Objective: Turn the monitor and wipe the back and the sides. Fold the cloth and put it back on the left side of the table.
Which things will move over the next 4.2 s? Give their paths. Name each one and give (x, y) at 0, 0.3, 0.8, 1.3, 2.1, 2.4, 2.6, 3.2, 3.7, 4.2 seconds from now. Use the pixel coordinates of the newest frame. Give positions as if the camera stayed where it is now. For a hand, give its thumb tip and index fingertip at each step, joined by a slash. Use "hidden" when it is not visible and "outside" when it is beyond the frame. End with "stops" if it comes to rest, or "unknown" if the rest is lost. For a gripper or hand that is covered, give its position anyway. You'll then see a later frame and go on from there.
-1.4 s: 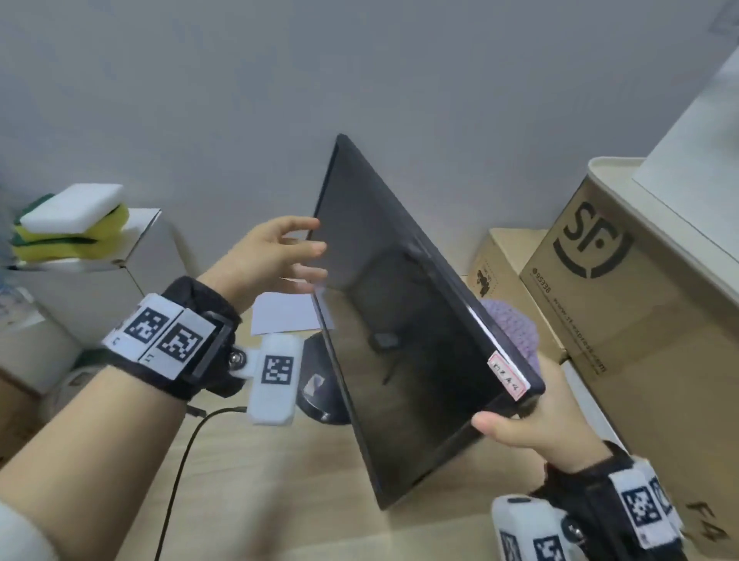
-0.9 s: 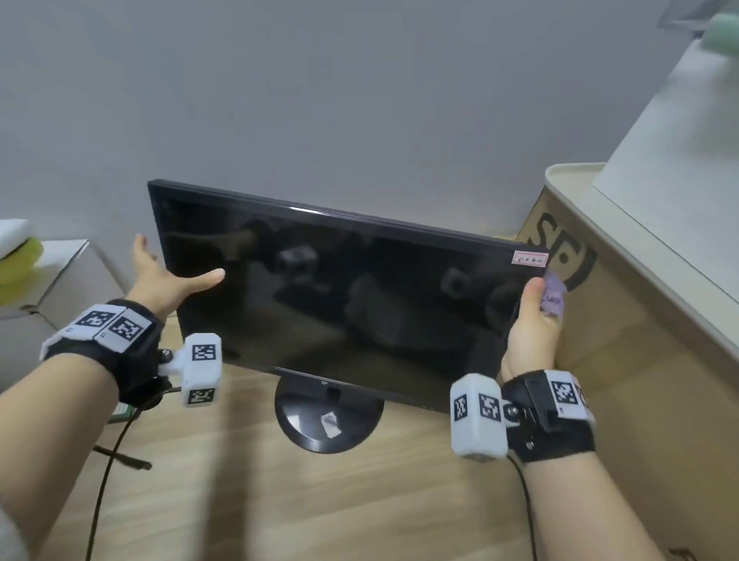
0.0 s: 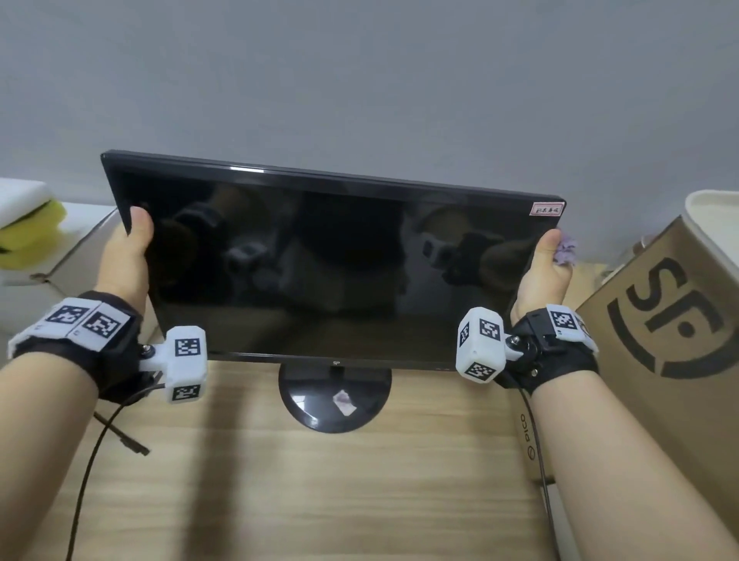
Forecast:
purple cloth: (565, 249) (562, 241) (550, 259) (208, 531) (166, 515) (151, 555) outside outside (283, 532) (275, 534)
left hand: (133, 201)/(159, 209) (136, 188)/(163, 212) (144, 254)/(115, 252) (151, 517)/(206, 379) outside/(113, 486) (185, 548)/(201, 509) outside/(167, 545) outside (232, 496)/(235, 478) (263, 500)/(273, 506)
right hand: (552, 230)/(544, 231) (551, 223)/(538, 231) (570, 230)/(536, 245) (226, 447)/(204, 462) (280, 438)/(270, 456) outside/(207, 435) (222, 553)/(247, 541) outside (338, 491)/(354, 494) (317, 523)/(324, 530)

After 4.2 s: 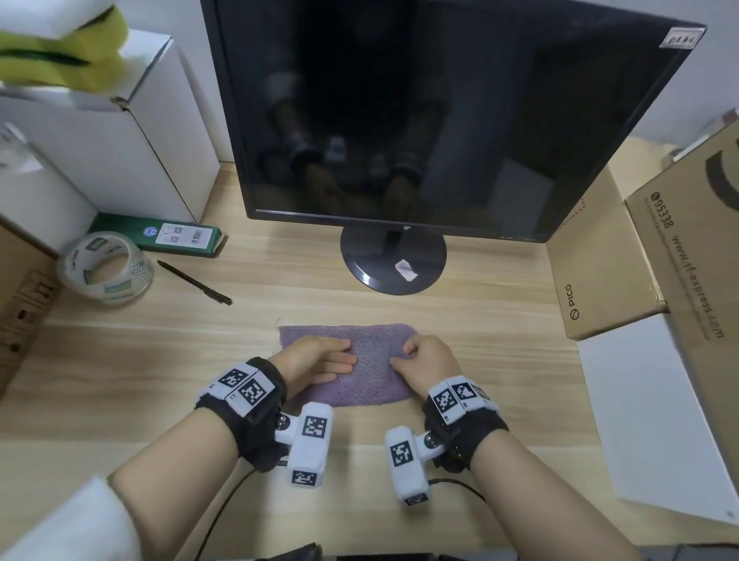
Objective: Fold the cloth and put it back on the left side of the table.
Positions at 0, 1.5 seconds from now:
purple cloth: (360, 364) (193, 411)
left hand: (349, 338)/(356, 345) (183, 402)/(174, 382)
right hand: (392, 360)/(404, 361) (195, 378)/(190, 364)

